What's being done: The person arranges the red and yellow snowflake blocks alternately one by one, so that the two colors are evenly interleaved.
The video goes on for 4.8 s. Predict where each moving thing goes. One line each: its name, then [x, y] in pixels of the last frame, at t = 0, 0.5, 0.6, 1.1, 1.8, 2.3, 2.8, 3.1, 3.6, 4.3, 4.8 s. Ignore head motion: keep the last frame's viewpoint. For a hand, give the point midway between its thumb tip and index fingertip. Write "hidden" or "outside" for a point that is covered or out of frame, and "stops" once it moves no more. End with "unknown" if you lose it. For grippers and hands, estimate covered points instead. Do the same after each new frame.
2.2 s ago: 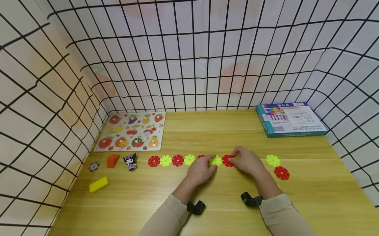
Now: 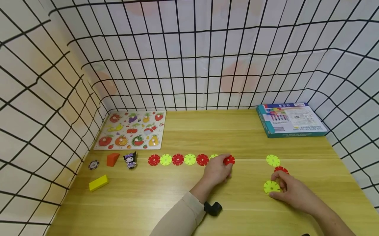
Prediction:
yellow snowflake block: [271, 187] [258, 178] [255, 173] [242, 162] stops
red snowflake block: [281, 172] [281, 172] [281, 172] [281, 172] [281, 172] [281, 172] [281, 172] [281, 172] [282, 173] [281, 172] [259, 162]
left hand: [234, 160] [234, 160] [234, 160] [234, 160] [234, 160] [234, 161] [238, 161] [246, 162] stops
right hand: [272, 187] [262, 175] [259, 171] [246, 159] [245, 159] [248, 155] [276, 149] [282, 161] [283, 173] [280, 165] [261, 158]

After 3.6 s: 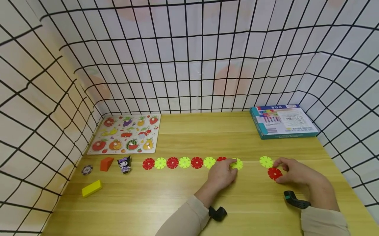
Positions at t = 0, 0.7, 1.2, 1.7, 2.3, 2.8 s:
red snowflake block: [275, 173] [273, 173] [252, 163] stops
right hand: [276, 173] [273, 166] [255, 159] [252, 160] [258, 156] [267, 160]

